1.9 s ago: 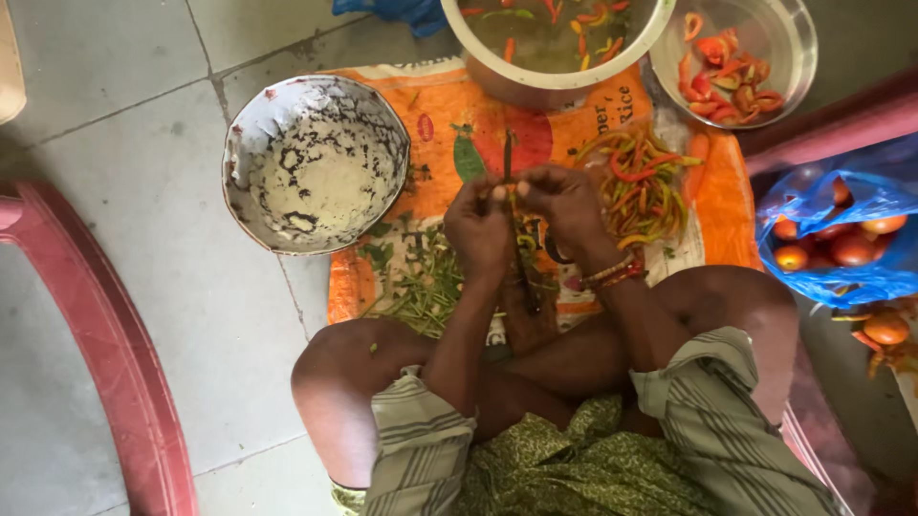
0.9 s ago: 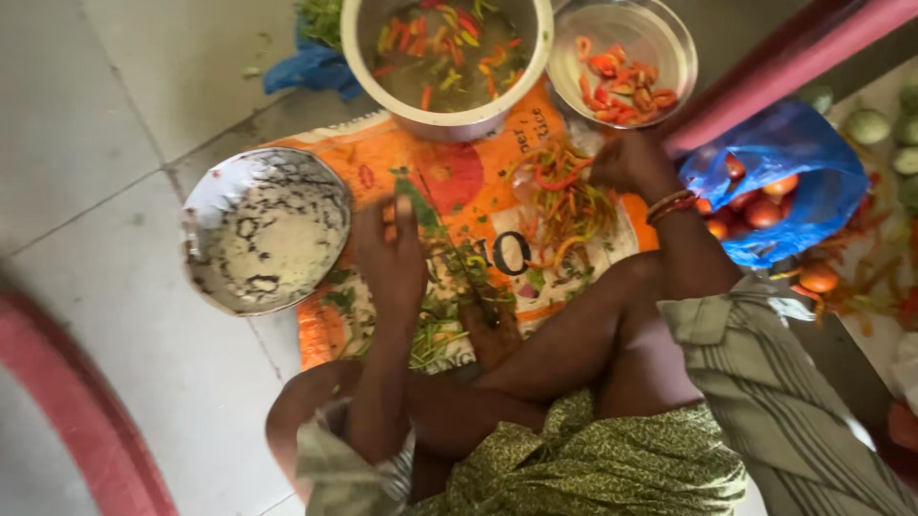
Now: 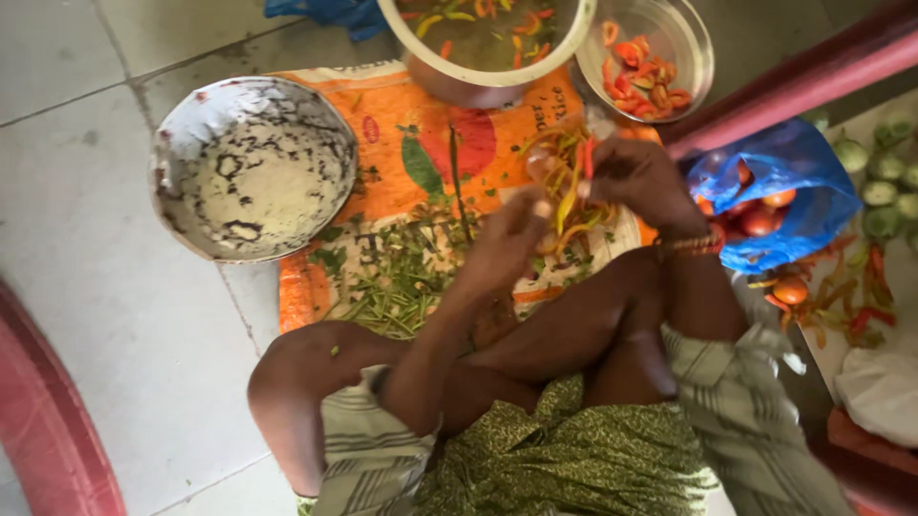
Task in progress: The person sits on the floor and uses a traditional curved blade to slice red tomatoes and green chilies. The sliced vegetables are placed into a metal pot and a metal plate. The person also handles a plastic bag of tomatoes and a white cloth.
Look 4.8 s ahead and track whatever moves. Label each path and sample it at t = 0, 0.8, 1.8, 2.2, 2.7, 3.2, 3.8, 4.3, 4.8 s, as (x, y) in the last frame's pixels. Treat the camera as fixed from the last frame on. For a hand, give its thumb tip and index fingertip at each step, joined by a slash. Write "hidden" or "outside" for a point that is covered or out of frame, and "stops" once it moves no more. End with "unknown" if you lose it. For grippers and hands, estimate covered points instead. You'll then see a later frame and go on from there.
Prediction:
red chili pepper: (587, 159) (528, 203) (454, 186) (457, 196) (518, 28) hidden hidden hidden hidden
bunch of red and green chilies: hidden hidden hidden hidden hidden hidden (598, 181) (557, 201) (537, 201)
left hand: (545, 215)/(545, 201) (529, 205)/(515, 211) (449, 185)/(447, 181) (446, 197)/(444, 192) (447, 27)/outside (469, 176)/(455, 169) (473, 171)/(456, 166) (536, 199)/(537, 186) (529, 210)/(525, 199)
right hand: (585, 189)/(593, 174) (541, 195)/(532, 189) (475, 182)/(470, 175) (484, 192)/(485, 193) (614, 79)/(616, 60) (576, 202)/(608, 177) (624, 184)/(624, 177) (565, 214)/(563, 194) (552, 206)/(553, 186)

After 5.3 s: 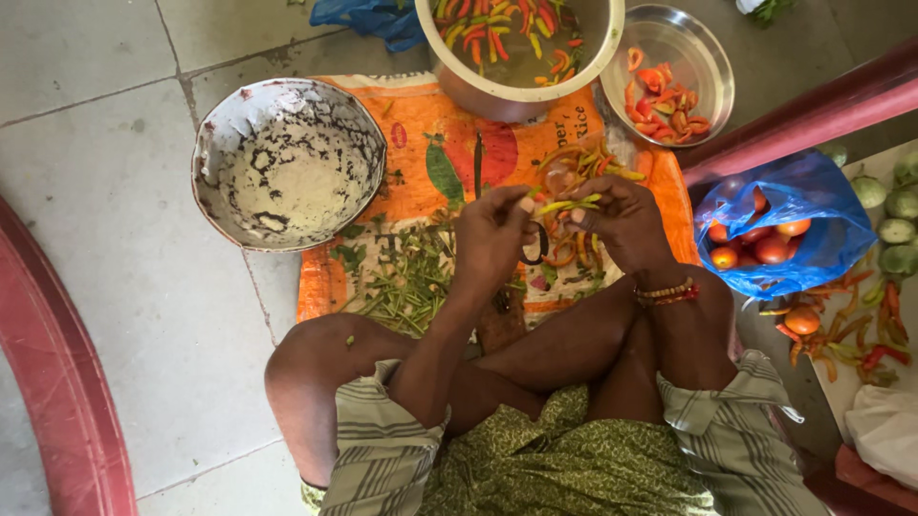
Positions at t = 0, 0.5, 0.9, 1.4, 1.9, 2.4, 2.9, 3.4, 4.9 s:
bunch of red and green chilies: (556, 208) (559, 211) (552, 210) (536, 212) (496, 195) (486, 216) (514, 52) hidden hidden
left hand: (529, 203)/(529, 190) (526, 202)/(526, 189) (538, 207)/(538, 199) (522, 213)/(526, 201) (482, 189)/(484, 185) (471, 213)/(469, 214) (468, 54)/(455, 37) (473, 185)/(467, 182) (569, 224)/(557, 210)
right hand: (575, 215)/(578, 197) (576, 214)/(578, 198) (557, 220)/(562, 202) (537, 225)/(529, 196) (506, 187)/(499, 183) (492, 209)/(490, 207) (584, 67)/(577, 57) (625, 183)/(624, 166) (573, 230)/(571, 212)

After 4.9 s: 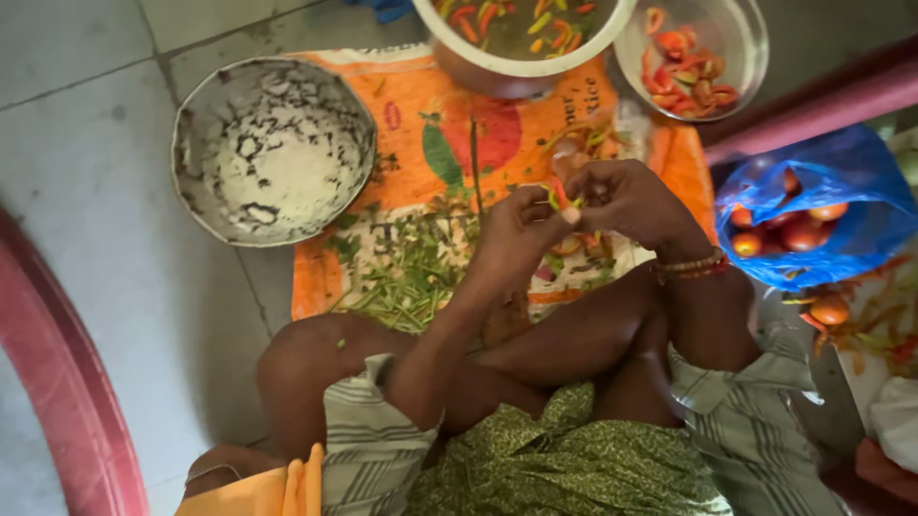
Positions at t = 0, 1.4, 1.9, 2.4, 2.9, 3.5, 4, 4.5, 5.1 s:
bunch of yellow-green and orange chilies: (561, 196) (542, 196) (497, 192) (473, 167) (476, 211) (474, 199) (464, 191) hidden hidden
left hand: (567, 216)/(556, 199) (530, 205)/(541, 203) (505, 198)/(496, 179) (464, 160)/(459, 163) (459, 200)/(460, 199) (483, 194)/(479, 191) (459, 194)/(453, 183) (446, 45)/(429, 3) (461, 156)/(453, 159)
right hand: (574, 219)/(572, 199) (539, 221)/(536, 154) (516, 197)/(515, 179) (484, 157)/(480, 158) (487, 196)/(487, 200) (499, 186)/(498, 184) (492, 176)/(492, 176) (632, 65)/(636, 62) (605, 201)/(614, 185)

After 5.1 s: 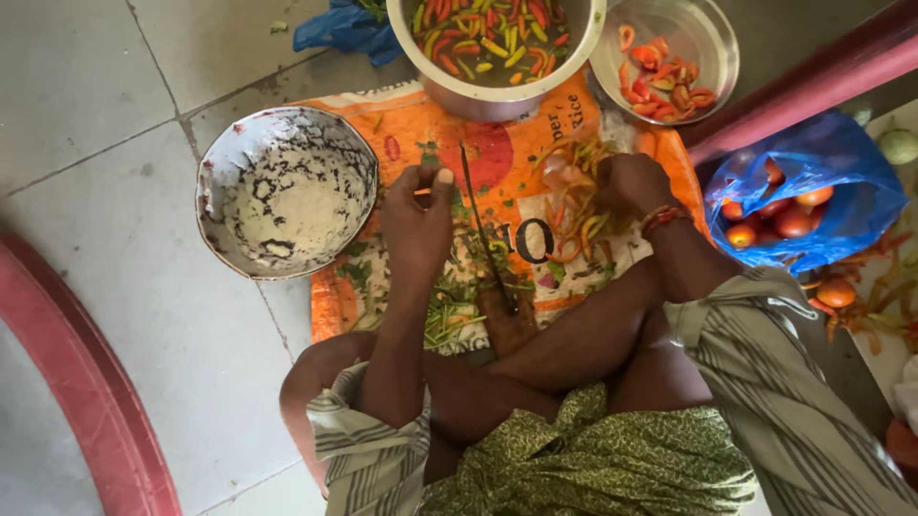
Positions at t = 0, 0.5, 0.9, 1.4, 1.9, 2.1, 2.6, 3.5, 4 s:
bunch of orange-red and olive chilies: hidden (584, 193) (518, 207) (514, 198) (489, 202) (477, 194) (477, 206) hidden hidden
left hand: (448, 170)/(443, 174) (549, 240)/(534, 175) (529, 210)/(519, 180) (506, 210)/(502, 191) (498, 206)/(488, 189) (476, 195)/(469, 188) (470, 200)/(468, 200) (417, 187)/(427, 191) (471, 181)/(460, 185)
right hand: (597, 202)/(604, 187) (602, 189)/(607, 171) (546, 210)/(549, 191) (537, 216)/(541, 163) (509, 201)/(503, 188) (491, 198)/(487, 184) (486, 199)/(485, 192) (632, 173)/(627, 159) (583, 163)/(595, 149)

